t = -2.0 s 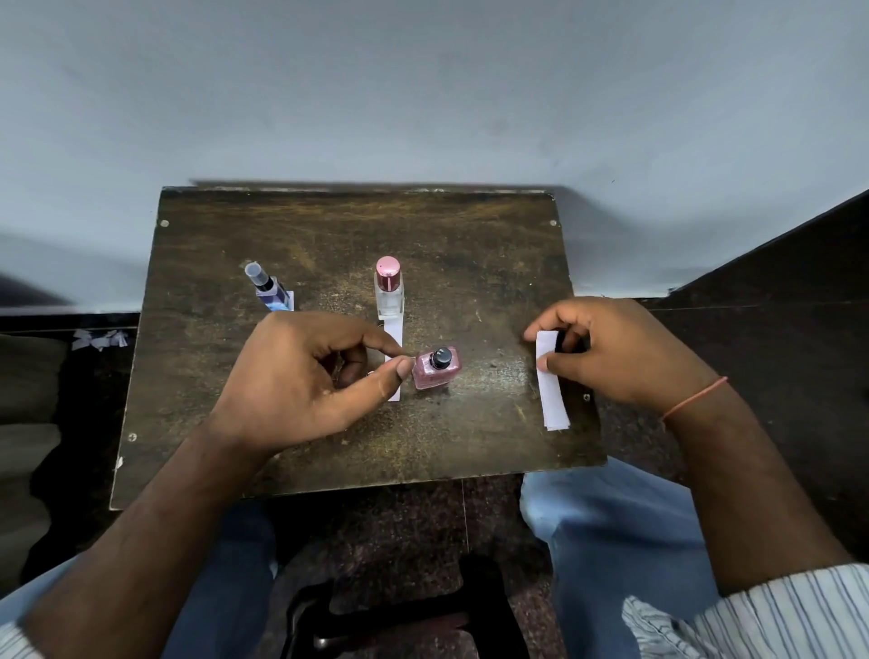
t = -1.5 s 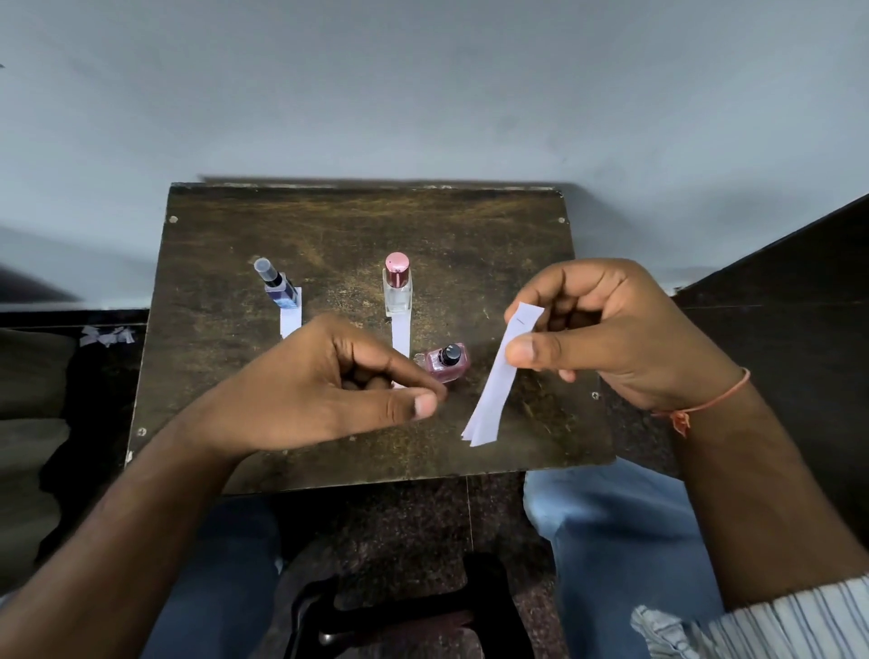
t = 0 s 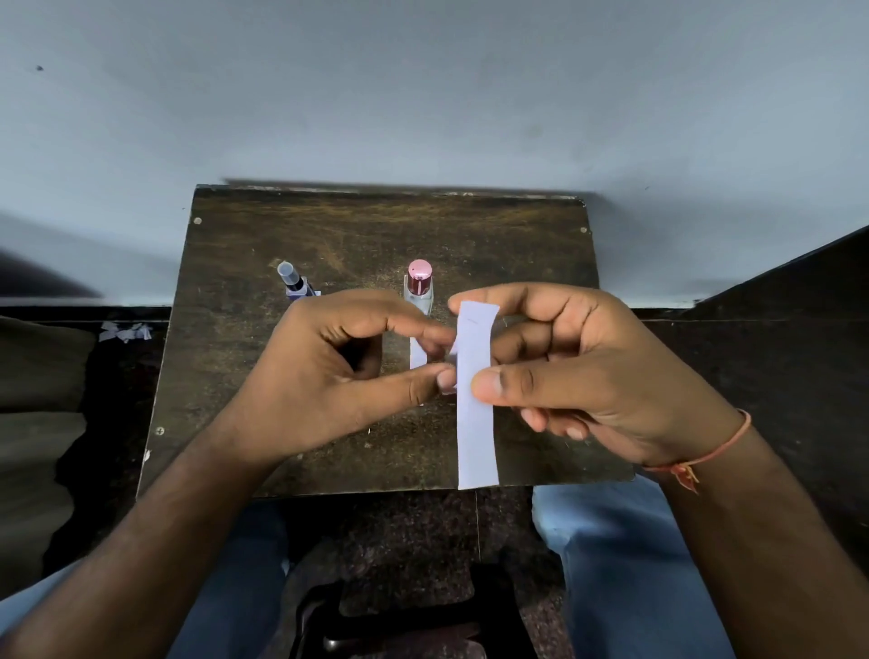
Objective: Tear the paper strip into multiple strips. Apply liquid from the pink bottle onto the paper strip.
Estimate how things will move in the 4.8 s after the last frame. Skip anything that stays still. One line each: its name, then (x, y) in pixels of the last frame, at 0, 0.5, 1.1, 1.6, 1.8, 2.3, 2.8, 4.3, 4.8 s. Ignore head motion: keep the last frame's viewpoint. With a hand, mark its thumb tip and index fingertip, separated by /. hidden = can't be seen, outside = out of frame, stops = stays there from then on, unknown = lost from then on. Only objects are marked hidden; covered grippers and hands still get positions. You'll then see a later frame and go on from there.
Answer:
single white paper strip: (475, 397) (456, 401) (496, 404) (558, 391) (559, 389) (552, 384) (586, 378) (492, 364) (419, 329)
stack of white paper strips: (452, 356) (420, 383) (399, 339) (403, 353) (399, 360) (404, 387) (609, 501) (588, 424) (588, 424)
left hand: (441, 370)/(445, 338) (433, 343)/(438, 324) (402, 312)/(400, 309) (406, 327)/(416, 296) (409, 332)/(412, 306) (417, 350)/(415, 344) (611, 459)/(603, 471) (489, 355)/(490, 385) (416, 317)/(420, 353)
right hand: (483, 387)/(453, 310) (463, 353)/(444, 266) (499, 353)/(469, 275) (546, 361)/(554, 334) (547, 358)/(555, 334) (548, 360)/(552, 331) (587, 358)/(585, 333) (538, 347)/(533, 311) (471, 377)/(464, 353)

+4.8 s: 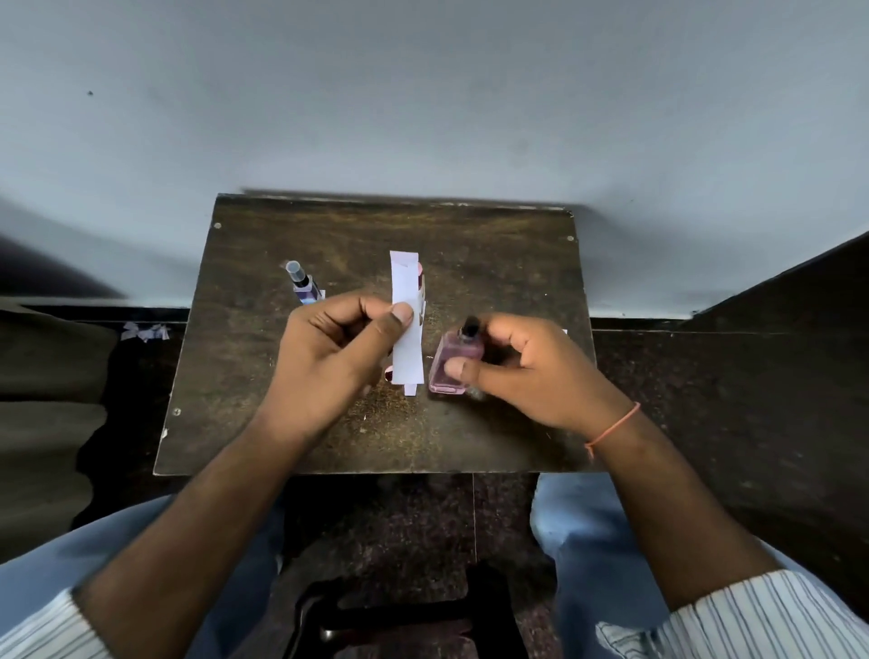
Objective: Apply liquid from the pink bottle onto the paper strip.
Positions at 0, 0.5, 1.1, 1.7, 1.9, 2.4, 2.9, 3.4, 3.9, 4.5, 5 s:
pink perfume bottle: (455, 360) (524, 332) (500, 361) (507, 365) (508, 365) (512, 369) (512, 372) (519, 348) (546, 310) stops
single white paper strip: (406, 318) (438, 346) (446, 360) (449, 367) (448, 363) (451, 360) (448, 366) (457, 363) (502, 349) (510, 347) (518, 348)
left hand: (404, 308)/(407, 339) (440, 332)/(424, 374) (445, 350)/(435, 382) (449, 357)/(439, 387) (448, 355)/(438, 385) (451, 355)/(442, 381) (448, 355)/(439, 382) (454, 361)/(450, 386) (388, 369)/(390, 329) (395, 385)/(398, 360) (402, 381)/(406, 355)
right hand: (456, 367)/(452, 345) (527, 279)/(491, 328) (476, 288)/(465, 356) (482, 303)/(479, 344) (486, 296)/(481, 342) (487, 305)/(478, 349) (486, 315)/(476, 355) (467, 332)/(472, 344) (507, 317)/(537, 337) (514, 320)/(544, 339) (516, 322)/(534, 306)

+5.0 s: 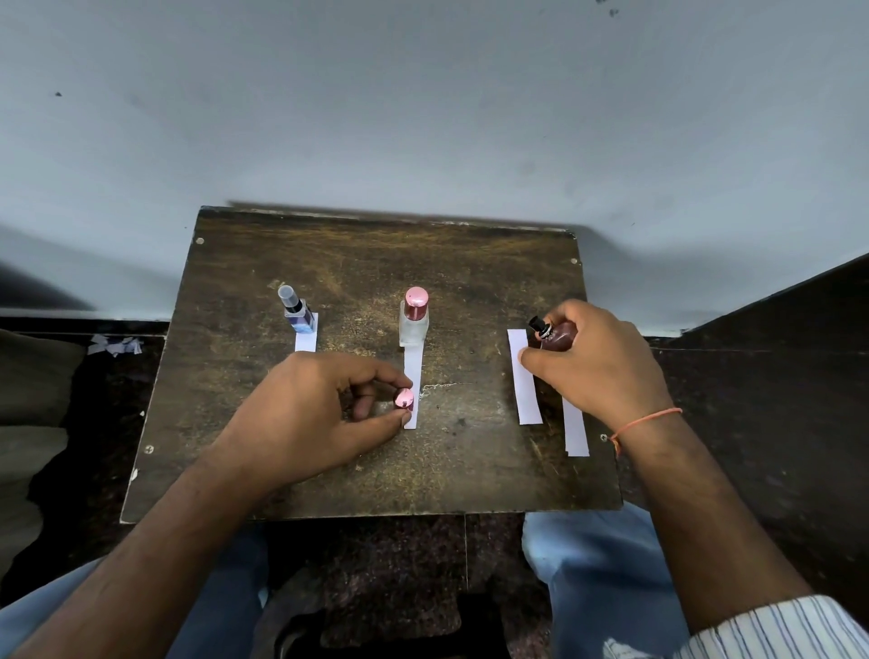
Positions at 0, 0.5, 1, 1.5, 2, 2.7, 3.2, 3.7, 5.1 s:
pink perfume bottle: (555, 334) (571, 342) (560, 345) (554, 355) (561, 363) (559, 344) (560, 363) (561, 366) (563, 370)
shiny pink bottle cap: (405, 398) (445, 380) (458, 390) (447, 386) (450, 387) (448, 391) stops
single white paper strip: (524, 378) (526, 383) (527, 384) (523, 389) (532, 397) (527, 370) (533, 387) stops
left hand: (405, 417)/(409, 389) (444, 403)/(445, 374) (456, 411)/(460, 382) (445, 406)/(450, 377) stops
right hand: (523, 350)/(541, 333) (528, 356)/(555, 338) (528, 348)/(541, 338) (526, 371)/(525, 337) (532, 388)/(533, 339) (524, 354)/(531, 321) (538, 375)/(524, 346) (537, 380)/(523, 344) (537, 402)/(526, 319)

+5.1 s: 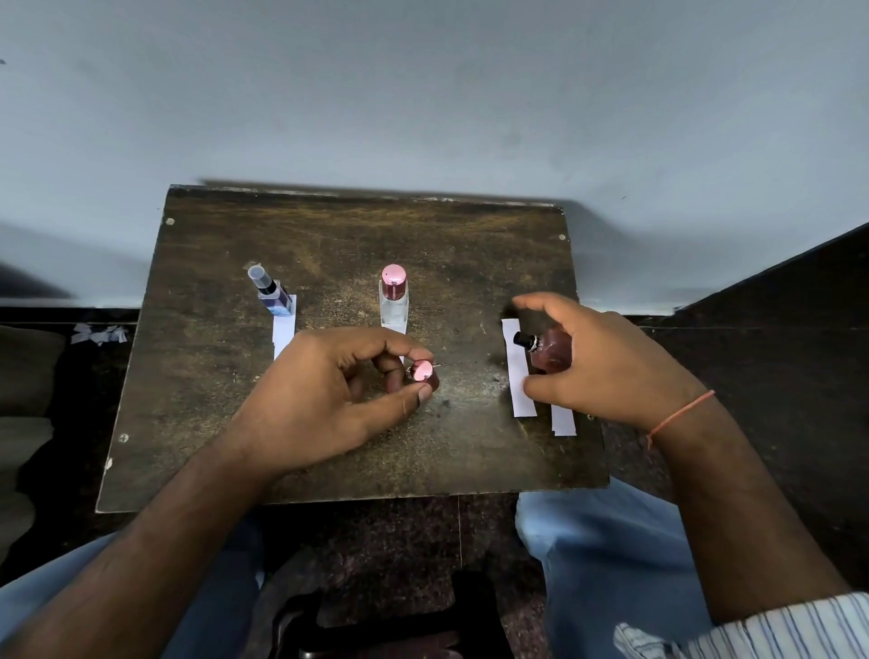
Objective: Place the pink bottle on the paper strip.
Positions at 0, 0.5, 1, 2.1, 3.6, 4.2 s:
pink perfume bottle: (549, 349) (512, 360) (502, 361) (526, 301) (520, 307) (520, 307)
shiny pink bottle cap: (422, 372) (437, 345) (443, 361) (549, 275) (538, 283) (538, 283)
stack of white paper strips: (563, 420) (563, 420) (563, 420) (563, 420) (566, 388) (580, 382)
left hand: (424, 395)/(430, 360) (421, 368)/(425, 331) (431, 383)/(438, 342) (434, 426)/(448, 388) (450, 432)/(463, 402) (461, 429)/(472, 402)
right hand: (522, 382)/(511, 297) (486, 381)/(487, 348) (468, 385)/(465, 347) (537, 314)/(534, 288) (560, 404)/(549, 341) (569, 397)/(557, 334)

